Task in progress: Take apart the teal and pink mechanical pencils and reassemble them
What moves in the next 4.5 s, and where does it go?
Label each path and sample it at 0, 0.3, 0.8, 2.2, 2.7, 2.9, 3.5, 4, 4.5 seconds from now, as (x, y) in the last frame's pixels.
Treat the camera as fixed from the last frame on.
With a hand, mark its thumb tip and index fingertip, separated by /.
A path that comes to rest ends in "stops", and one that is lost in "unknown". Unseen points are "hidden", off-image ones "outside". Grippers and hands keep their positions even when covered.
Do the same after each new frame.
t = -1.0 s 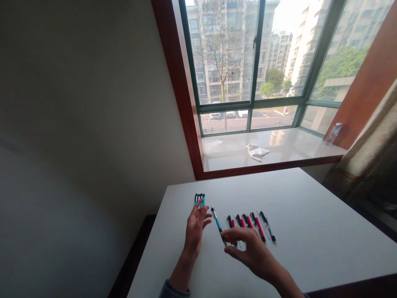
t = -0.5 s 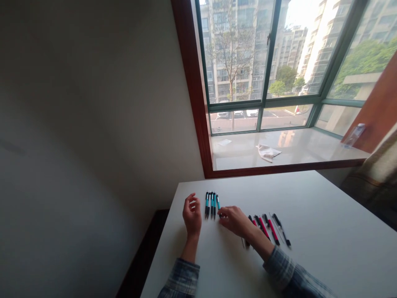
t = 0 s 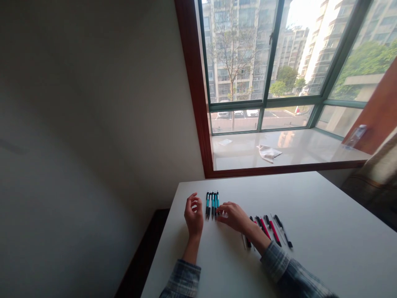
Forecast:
black pencil grip section: (244, 220) (244, 220) (244, 220) (229, 209) (226, 207) (228, 208) (231, 210) stops
left hand: (199, 199)/(197, 195) (199, 200)/(199, 196) (211, 201)/(211, 199) (233, 213)/(229, 205) (227, 209)/(227, 208) (230, 210)/(230, 209) (234, 212)/(235, 210) (236, 213)/(236, 212) (236, 214)/(237, 213)
right hand: (218, 219)/(216, 214) (219, 219)/(215, 213) (254, 220)/(246, 206) (234, 219)/(229, 204) (240, 210)/(239, 210) (241, 206)/(239, 204) (239, 210)/(237, 211) (240, 211)/(240, 215) (240, 212)/(242, 218)

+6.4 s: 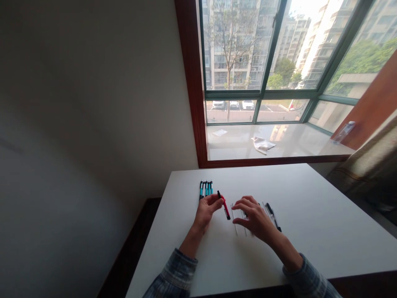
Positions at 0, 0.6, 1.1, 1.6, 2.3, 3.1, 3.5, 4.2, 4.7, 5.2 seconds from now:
pink mechanical pencil barrel: (226, 209) (223, 207) (223, 209) (222, 210) (215, 200) (221, 207) (221, 208) (215, 199) (215, 200) (219, 201)
black pencil grip section: (219, 195) (217, 193) (223, 197) (225, 198) (212, 191) (222, 197) (222, 198) (207, 191) (220, 197) (224, 199)
thin white refill tube: (235, 223) (235, 223) (235, 223) (235, 223) (228, 217) (232, 190) (228, 191) (226, 191) (225, 192) (230, 195)
left hand: (225, 200)/(224, 197) (223, 198)/(222, 195) (227, 201)/(227, 197) (228, 203)/(228, 200) (216, 194)/(214, 190) (225, 202)/(224, 197) (226, 203)/(225, 198) (211, 196)/(211, 193) (223, 199)/(222, 196) (227, 201)/(226, 198)
right hand: (233, 224)/(229, 207) (240, 216)/(238, 215) (232, 199)/(232, 200) (227, 200)/(223, 196) (232, 219)/(232, 221) (232, 191)/(232, 192) (229, 191)/(228, 192) (235, 204)/(233, 206) (238, 183)/(237, 182) (238, 188)/(238, 183)

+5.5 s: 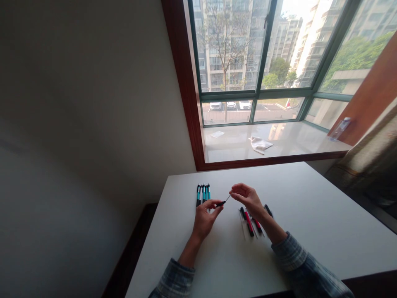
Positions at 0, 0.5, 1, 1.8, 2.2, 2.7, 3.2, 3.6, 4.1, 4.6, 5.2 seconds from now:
black pencil grip section: (221, 203) (225, 203) (234, 189) (231, 195) (225, 200) (224, 202) (225, 203) (225, 206) stops
thin white refill tube: (228, 198) (224, 197) (220, 196) (220, 199) hidden hidden hidden hidden hidden hidden hidden
left hand: (223, 206)/(223, 203) (227, 207)/(225, 202) (215, 201)/(215, 199) (216, 202)/(218, 202) (220, 205)/(221, 204) (220, 206)/(221, 202) (221, 207)/(222, 203) (222, 207)/(223, 203) (222, 207)/(223, 203) (221, 207)/(223, 203) (222, 208)/(223, 200)
right hand: (232, 195)/(232, 190) (225, 205)/(225, 201) (234, 191)/(230, 188) (231, 198)/(229, 194) (229, 202)/(226, 199) (227, 203)/(226, 201) (227, 205)/(227, 205) (229, 206)/(229, 209) (229, 206)/(228, 207) (229, 206)/(229, 208) (234, 208)/(229, 206)

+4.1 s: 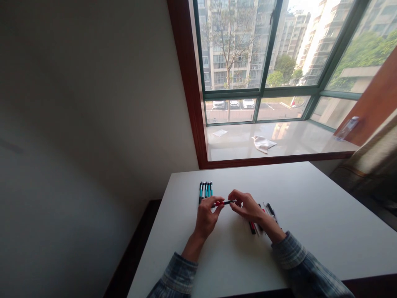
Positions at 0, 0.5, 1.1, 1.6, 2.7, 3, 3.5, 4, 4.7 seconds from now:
pink mechanical pencil barrel: (220, 204) (220, 204) (220, 204) (226, 192) (215, 193) stops
black pencil grip section: (228, 202) (227, 203) (228, 204) (233, 194) (214, 204) (214, 204) (214, 204) hidden hidden
black pencil grip section: (244, 211) (244, 211) (244, 211) (244, 211) (244, 211) (244, 211) (244, 211) (244, 202) (226, 205)
left hand: (224, 205)/(225, 201) (224, 204)/(225, 200) (224, 205)/(225, 197) (206, 196)/(204, 188) (206, 197)/(207, 193) (209, 197)/(211, 194) (211, 198)/(213, 195) (218, 201)/(219, 198) (228, 210)/(226, 206)
right hand: (231, 203)/(230, 204) (231, 203)/(231, 206) (236, 205)/(232, 203) (237, 198)/(234, 195) (220, 209)/(213, 204) (245, 215)/(237, 197) (249, 220)/(239, 200) (244, 210)/(237, 195) (243, 208)/(240, 204)

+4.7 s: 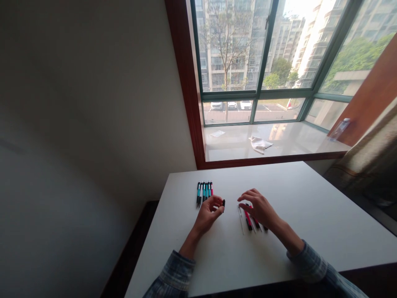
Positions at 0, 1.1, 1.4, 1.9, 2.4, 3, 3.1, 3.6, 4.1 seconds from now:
left hand: (225, 208)/(223, 204) (224, 205)/(227, 203) (224, 205)/(227, 203) (225, 207)/(229, 205) (229, 206)/(231, 204) (222, 203)/(225, 201) (222, 203)/(225, 202) (221, 204)/(223, 203) (230, 204)/(232, 199)
right hand: (239, 206)/(236, 202) (232, 201)/(230, 200) (232, 202)/(229, 201) (233, 201)/(235, 210) (240, 198)/(240, 210) (252, 190)/(249, 195) (250, 193)/(248, 196) (244, 209)/(244, 210) (246, 195)/(243, 193)

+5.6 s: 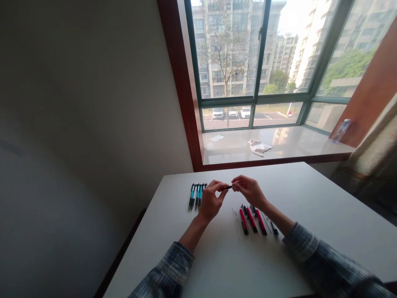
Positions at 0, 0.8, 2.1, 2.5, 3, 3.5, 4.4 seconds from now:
black pencil grip section: (226, 187) (229, 191) (215, 186) (217, 187) (229, 192) (221, 186) (225, 189)
pink mechanical pencil barrel: (244, 222) (244, 222) (244, 222) (241, 218) (232, 208) (226, 199) (222, 201)
left hand: (228, 190)/(231, 187) (230, 192)/(233, 191) (214, 183)/(213, 179) (223, 190)/(220, 185) (233, 197)/(232, 192) (225, 191)/(223, 187) (230, 193)/(226, 184)
right hand: (232, 185)/(232, 184) (233, 188)/(235, 194) (247, 239)/(233, 202) (245, 233)/(230, 199) (235, 221)/(230, 188) (238, 220)/(237, 218) (234, 190)/(231, 181)

